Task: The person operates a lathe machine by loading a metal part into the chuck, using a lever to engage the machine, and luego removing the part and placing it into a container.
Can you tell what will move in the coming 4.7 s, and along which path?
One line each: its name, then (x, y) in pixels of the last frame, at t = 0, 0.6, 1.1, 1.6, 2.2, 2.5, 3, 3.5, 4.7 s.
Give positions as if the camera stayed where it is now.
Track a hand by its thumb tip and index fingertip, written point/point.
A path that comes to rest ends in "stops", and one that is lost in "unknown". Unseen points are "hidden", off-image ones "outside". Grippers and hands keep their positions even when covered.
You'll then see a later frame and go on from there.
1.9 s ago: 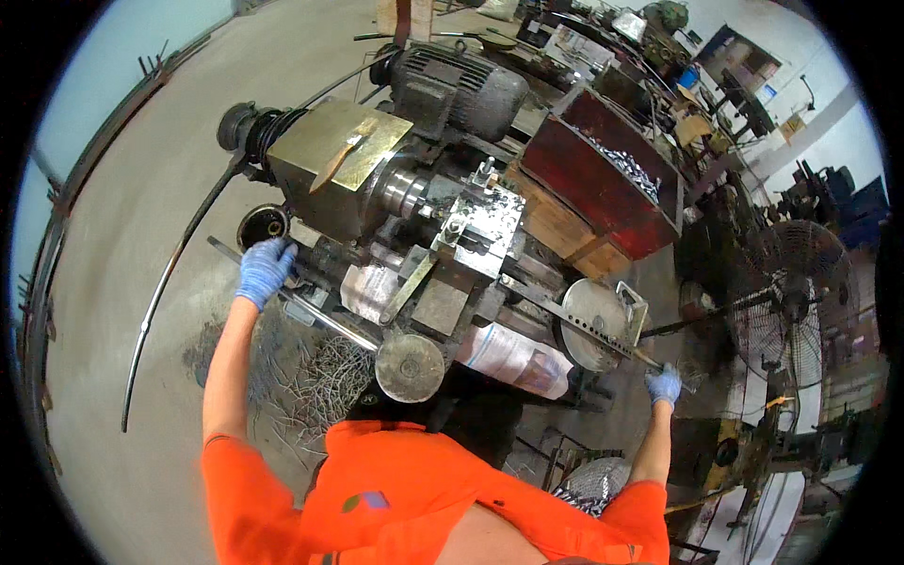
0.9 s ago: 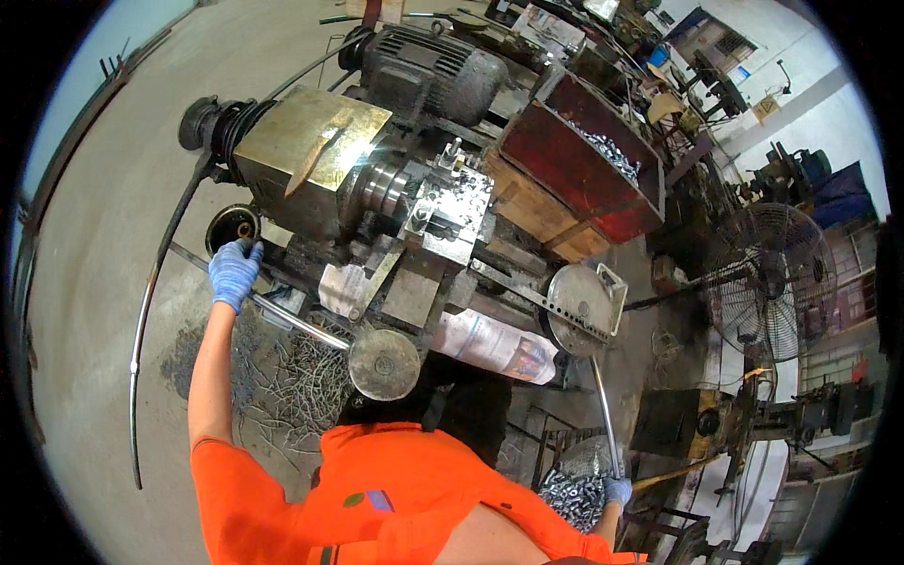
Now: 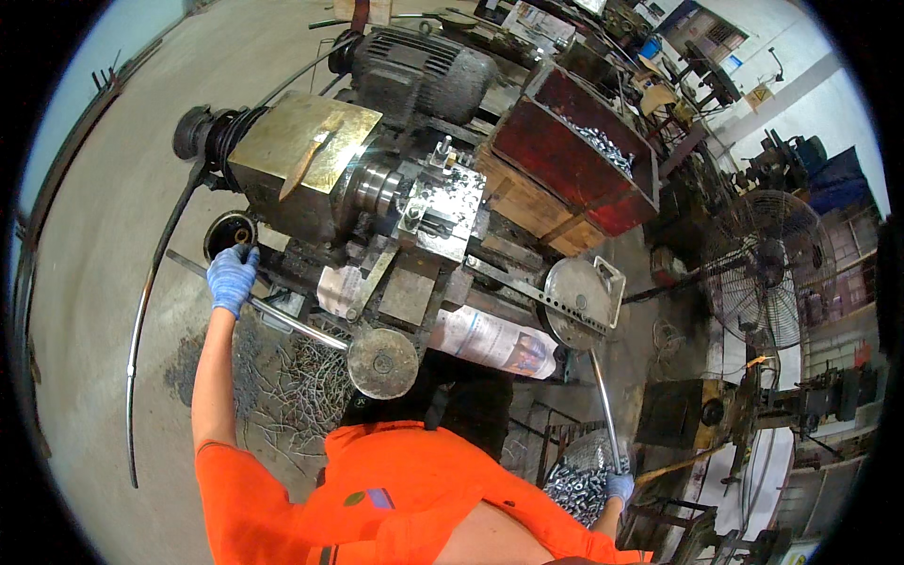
steel lathe tool carriage: (442, 209) (443, 207) (444, 207) (420, 205) (416, 205) stops
right hand: (610, 473)/(620, 479) (610, 475)/(618, 480) (610, 478)/(617, 485) (602, 480)/(612, 486) (598, 481)/(608, 487) (599, 480)/(607, 488) (596, 484)/(605, 488) (595, 483)/(602, 489) (590, 420)/(610, 418)

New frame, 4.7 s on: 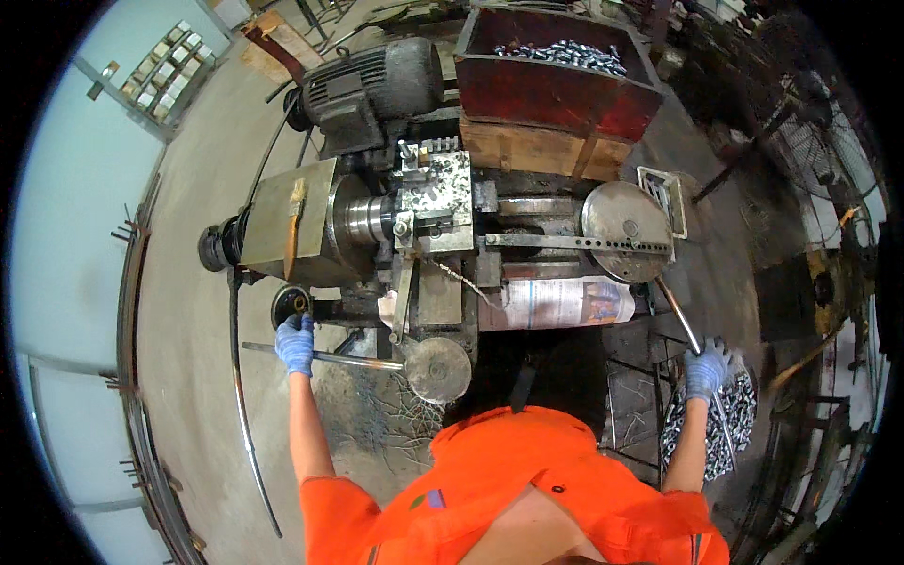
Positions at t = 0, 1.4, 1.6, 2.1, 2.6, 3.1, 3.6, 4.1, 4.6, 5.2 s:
straight steel carriage feed lever: (698, 352) (720, 226) stops
long curved chuck lever: (240, 403) (240, 403) (240, 403) (240, 403) (240, 403) (257, 410) (273, 409) (254, 409) stops
small shiny metal part: hidden (410, 208) (410, 208) (410, 208) (410, 208) (410, 226) (412, 247) (413, 272) (456, 295) (498, 268)
long curled metal shaving: (465, 282) (613, 351) hidden hidden hidden hidden hidden hidden hidden hidden
left hand: (306, 315)/(303, 318) (267, 358)/(271, 352) (331, 355)/(326, 355) (368, 352)/(363, 354) (333, 360)/(327, 359) (254, 394)/(256, 404) (286, 397)/(281, 409) (329, 330)/(325, 321) (407, 290)/(440, 301) (414, 305)/(433, 320)
right hand: (691, 349)/(712, 340) (608, 384)/(617, 383) (617, 445)/(630, 440) (610, 393)/(618, 390) (604, 270)/(614, 266) (368, 238)/(390, 219) (378, 229)/(400, 209) (385, 329)/(378, 311) (428, 354)/(422, 330) (477, 320)/(477, 292)

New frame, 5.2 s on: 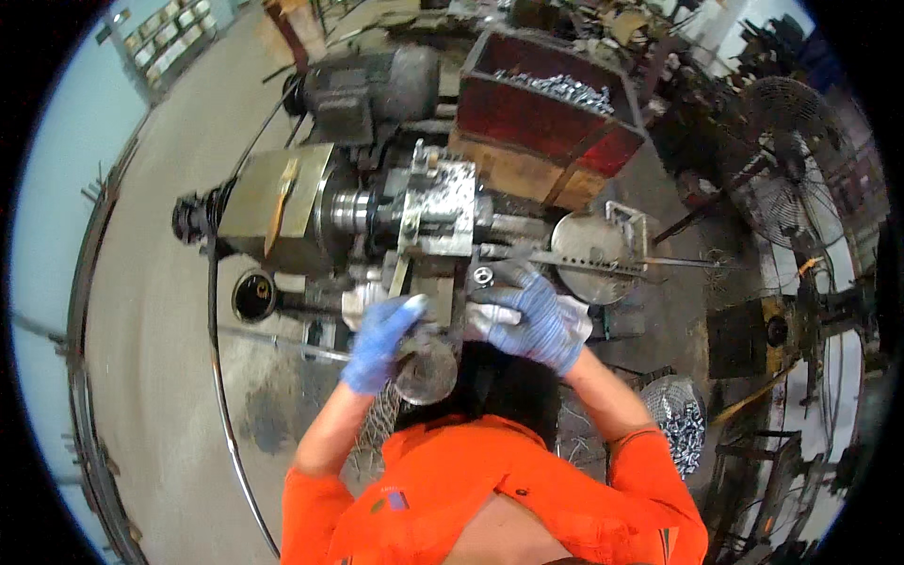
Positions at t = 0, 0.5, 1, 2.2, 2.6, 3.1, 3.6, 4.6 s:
wooden-handled brush: (281, 206) (281, 206) (284, 206) (365, 256) (278, 211) stops
left hand: (416, 299)/(430, 316) (272, 252)/(249, 233) (293, 234)/(280, 213) (370, 270)/(367, 252) (276, 243)/(268, 224) (307, 299)/(300, 292) (335, 304)/(321, 305) (331, 295)/(327, 296)
right hand: (477, 320)/(480, 293) (498, 236)/(510, 183) (530, 349)/(537, 328) (536, 356)/(544, 342) (539, 355)/(546, 341) (594, 374)/(598, 376) (670, 398)/(676, 404) (656, 384)/(658, 391)

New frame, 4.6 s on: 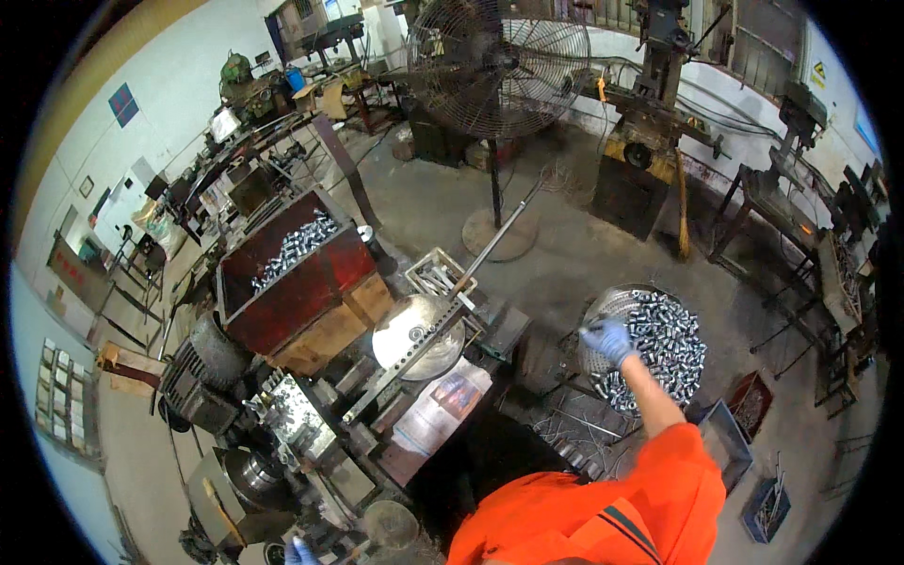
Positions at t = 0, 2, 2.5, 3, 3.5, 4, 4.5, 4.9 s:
small shiny metal part: (583, 333) (372, 469) (291, 433) (292, 433) (289, 435) (290, 426) (289, 438) (289, 438)
left hand: (300, 530)/(305, 531) (348, 529)/(349, 524) outside outside outside outside (365, 556)/(360, 560) (346, 558)/(343, 561)
right hand: (582, 334)/(593, 332) (375, 511)/(368, 492) (293, 471)/(287, 444) (291, 472)/(287, 446) (284, 481)/(288, 450) (281, 478)/(290, 452) (349, 397)/(350, 384) (463, 298)/(468, 289)

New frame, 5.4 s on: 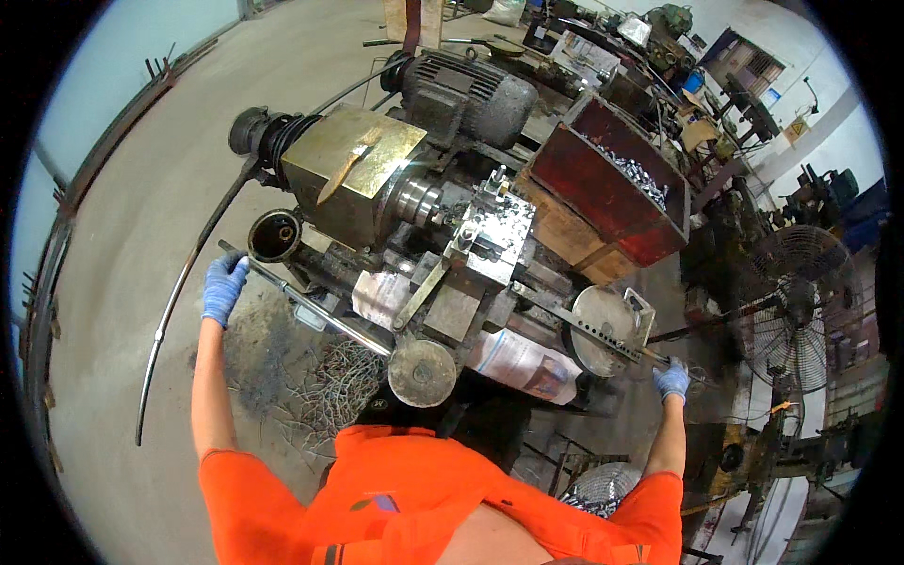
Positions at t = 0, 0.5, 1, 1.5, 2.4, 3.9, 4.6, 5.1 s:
straight steel carriage feed lever: (675, 370) (641, 433) (630, 443) (628, 442) (626, 441) stops
left hand: (248, 262)/(248, 257) (301, 253)/(291, 254) (297, 249)/(287, 249) stops
right hand: (656, 371)/(672, 359) (637, 431)/(645, 436) (627, 503)/(636, 507) (625, 502)/(635, 506) (621, 505)/(630, 510) (616, 507)/(624, 514) (612, 511)/(623, 516) (609, 511)/(619, 516)

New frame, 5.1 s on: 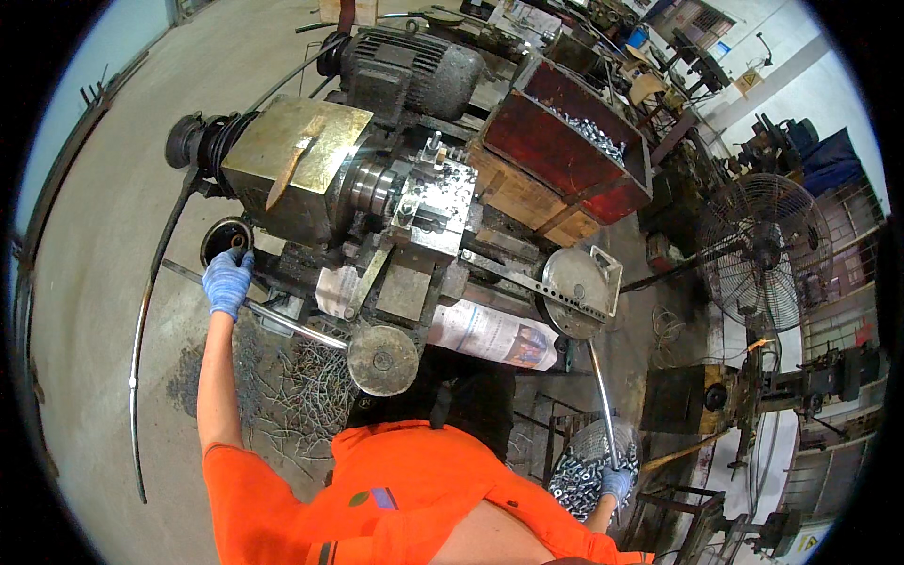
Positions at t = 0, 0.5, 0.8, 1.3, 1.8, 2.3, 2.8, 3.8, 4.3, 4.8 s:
straight steel carriage feed lever: (603, 400) (603, 400) (603, 401) (607, 408) (645, 348) (650, 321) stops
long curved chuck lever: (138, 332) (138, 332) (138, 332) (138, 332) (138, 332) (138, 332) (138, 332) (138, 332) (179, 333) (179, 307)
small shiny metal part: hidden hidden hidden hidden hidden (387, 194) (387, 194) (387, 194) (386, 195) (546, 112)
left hand: (249, 254)/(239, 253) (249, 253)/(239, 255) (250, 254)/(240, 254) (247, 257)/(236, 255) (252, 257)/(243, 259) (206, 293)/(208, 293) (285, 313)/(279, 319) (130, 315)/(127, 313) (190, 329)/(177, 335) (191, 290)/(179, 292)
right hand: (606, 468)/(617, 472) (604, 469)/(615, 474) (605, 471)/(616, 476) (596, 431)/(614, 431) (640, 351)/(650, 349) (603, 363)/(623, 358) (573, 387)/(579, 388) (401, 218)/(412, 201) (365, 212)/(392, 205) (517, 153)/(530, 137)

